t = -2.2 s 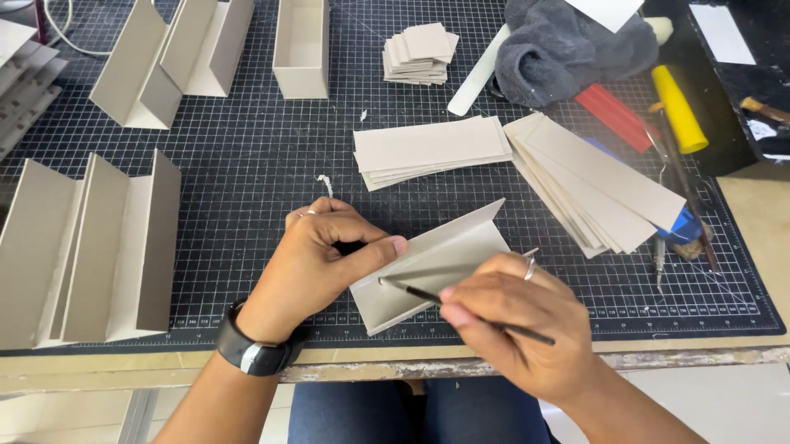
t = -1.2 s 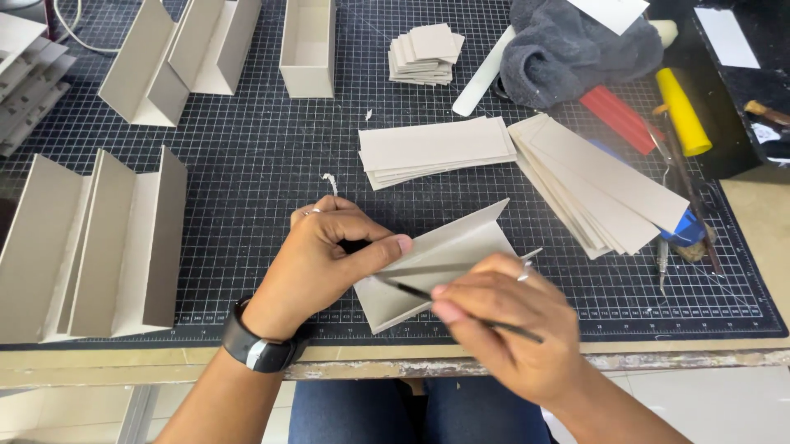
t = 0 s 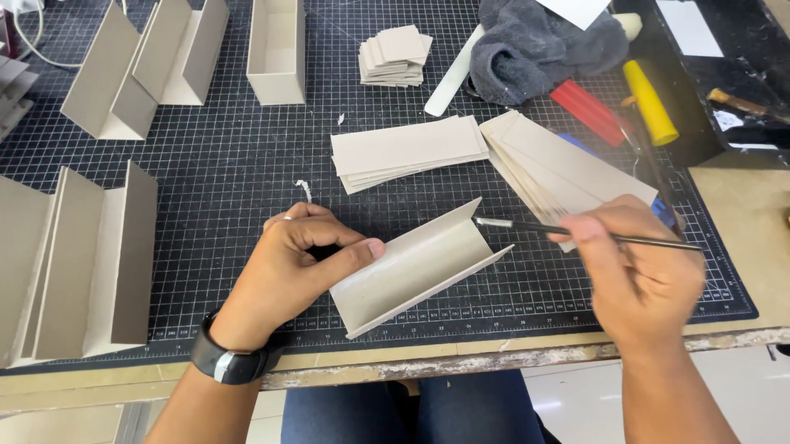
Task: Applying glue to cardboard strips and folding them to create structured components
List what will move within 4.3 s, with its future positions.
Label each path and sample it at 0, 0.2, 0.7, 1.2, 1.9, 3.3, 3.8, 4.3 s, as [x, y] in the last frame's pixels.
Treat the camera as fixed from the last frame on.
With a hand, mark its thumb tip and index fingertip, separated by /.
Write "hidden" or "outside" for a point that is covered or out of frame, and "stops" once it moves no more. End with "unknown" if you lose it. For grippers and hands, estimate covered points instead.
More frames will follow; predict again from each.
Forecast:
thin black glue brush: [588, 234] [647, 296] [549, 365] [538, 364] [571, 343] [763, 290] outside outside
U-shaped folded cardboard channel: [417, 269] [415, 269] [430, 265] [434, 255] [435, 252] [429, 257] [409, 268] [409, 268]
left hand: [379, 251]/[372, 264] [376, 250]/[377, 252] [421, 277]/[420, 263] [447, 293]/[443, 296] [448, 289]/[447, 294] [437, 289]/[444, 280] [289, 298]/[289, 275] [277, 340]/[299, 341]
right hand: [580, 221]/[568, 224] [674, 286]/[642, 288] [541, 362]/[537, 347] [522, 366]/[520, 347] [563, 341]/[559, 328] [764, 294]/[750, 297] outside [710, 257]/[699, 238]

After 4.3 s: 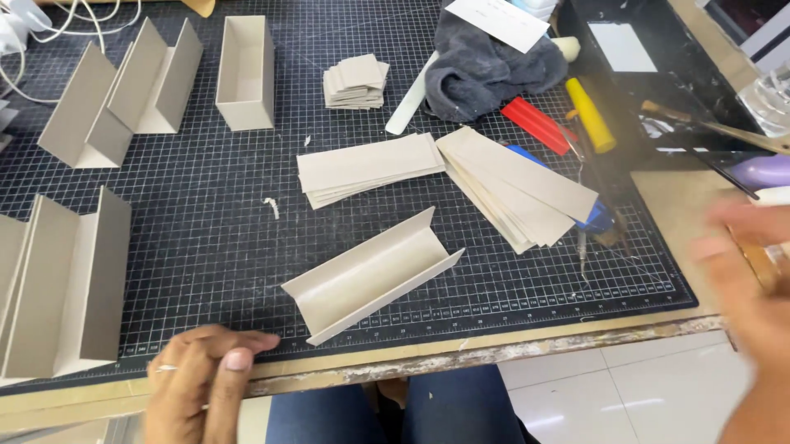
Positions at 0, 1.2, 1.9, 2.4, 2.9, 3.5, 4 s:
U-shaped folded cardboard channel: [373, 276] [375, 273] [358, 254] [294, 271] [298, 272] [221, 246] [162, 219]
left hand: [245, 349]/[268, 350] [294, 372]/[305, 363] [243, 313]/[263, 314] [164, 286]/[191, 287] [129, 342]/[129, 288] outside outside
right hand: [648, 253]/[638, 236] [473, 243]/[447, 239] [461, 259]/[437, 248] [406, 298]/[384, 282] [399, 275]/[370, 279] [301, 280]/[281, 285] [207, 263]/[215, 275]

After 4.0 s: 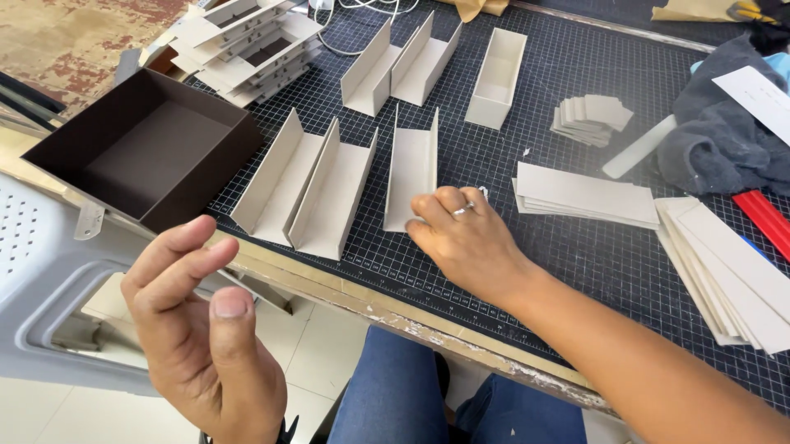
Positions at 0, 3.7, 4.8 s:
U-shaped folded cardboard channel: [279, 179] [278, 154] [298, 152]
left hand: [227, 292]/[223, 253] [320, 213]/[302, 163] [304, 161]/[306, 133]
right hand: [425, 218]/[424, 230] [660, 302]/[653, 287] [642, 268]/[632, 253]

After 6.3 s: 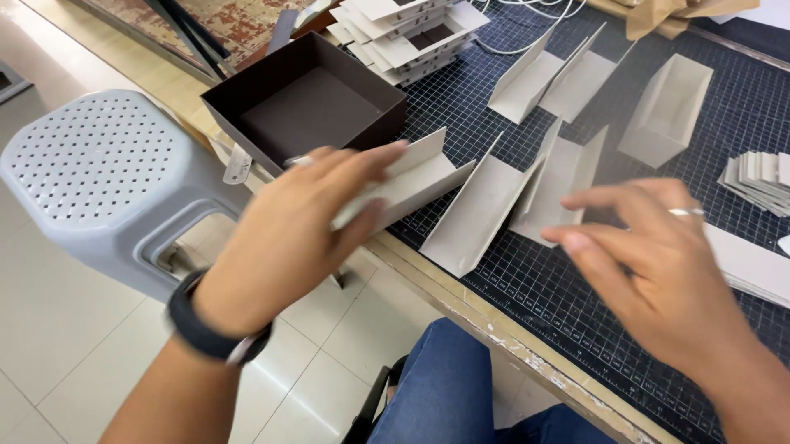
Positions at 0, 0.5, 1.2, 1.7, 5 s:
U-shaped folded cardboard channel: [401, 179] [394, 187] [419, 123] [730, 347] hidden
left hand: [385, 206]/[401, 147] [329, 217]/[347, 222] [358, 161]/[367, 154] [602, 328]/[623, 331] unknown
right hand: [572, 241]/[543, 232] [685, 313]/[642, 300] [755, 354]/[707, 333] outside outside

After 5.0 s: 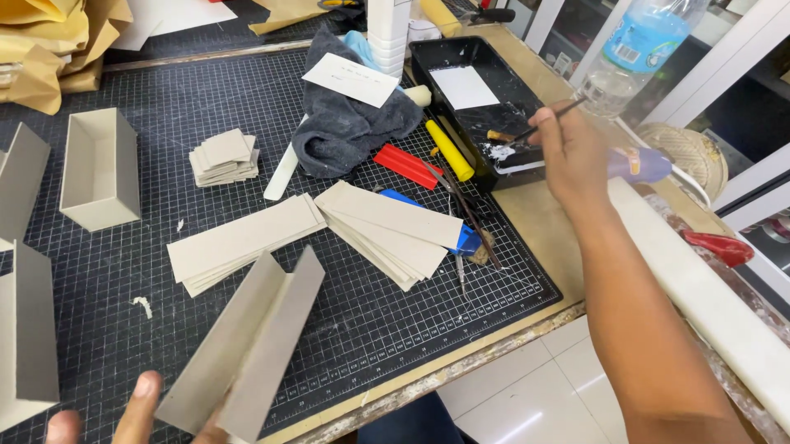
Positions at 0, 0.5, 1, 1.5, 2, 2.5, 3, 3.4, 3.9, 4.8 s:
thin black glue brush: [543, 123] [560, 128] [557, 123] [566, 124] [461, 315] [367, 366] [368, 365] [378, 354] [372, 345] [377, 341]
U-shaped folded cardboard channel: hidden hidden [247, 339] [260, 332] [266, 331] stops
right hand: [544, 112]/[536, 124] [565, 111]/[549, 131] [566, 103]/[549, 124] [565, 114]/[550, 127] [497, 312]/[473, 306] [407, 343]/[384, 352] [409, 340]/[387, 348] [416, 335]/[396, 343] [410, 325]/[387, 334] [411, 323]/[391, 331]

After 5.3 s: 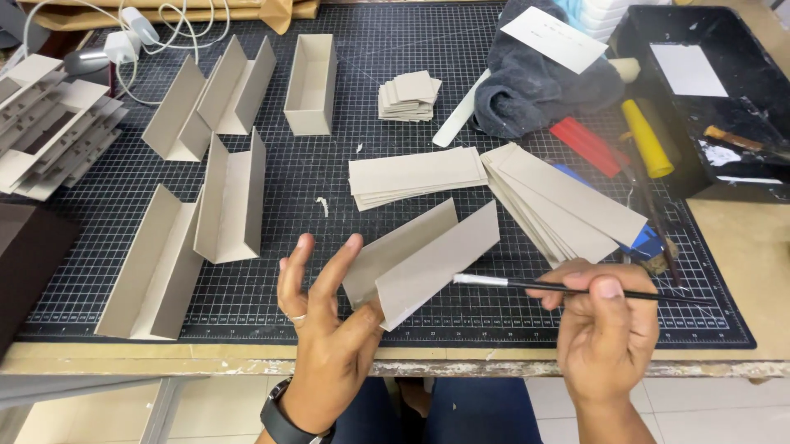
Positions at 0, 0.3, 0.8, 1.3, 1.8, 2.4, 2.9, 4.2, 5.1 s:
thin black glue brush: [568, 289] [556, 286] [577, 283] [561, 274] [570, 281] [766, 229] [768, 141] [562, 303] [563, 321]
U-shaped folded cardboard channel: [421, 261] [419, 261] [420, 260] [417, 263] [418, 265] [420, 271] [402, 272] [419, 266] [419, 265]
left hand: [375, 306]/[372, 328] [374, 305]/[370, 329] [373, 306]/[370, 326] [369, 307]/[369, 327] [374, 309]/[370, 328] [383, 319]/[375, 335] [350, 311]/[357, 306] [378, 308]/[376, 324] [371, 305]/[377, 318]
right hand: [605, 282]/[577, 286] [589, 281]/[566, 281] [610, 280]/[584, 277] [588, 258]/[574, 270] [602, 267]/[580, 279] outside [757, 135]/[756, 157] [610, 307]/[573, 303] [576, 328]/[545, 317]

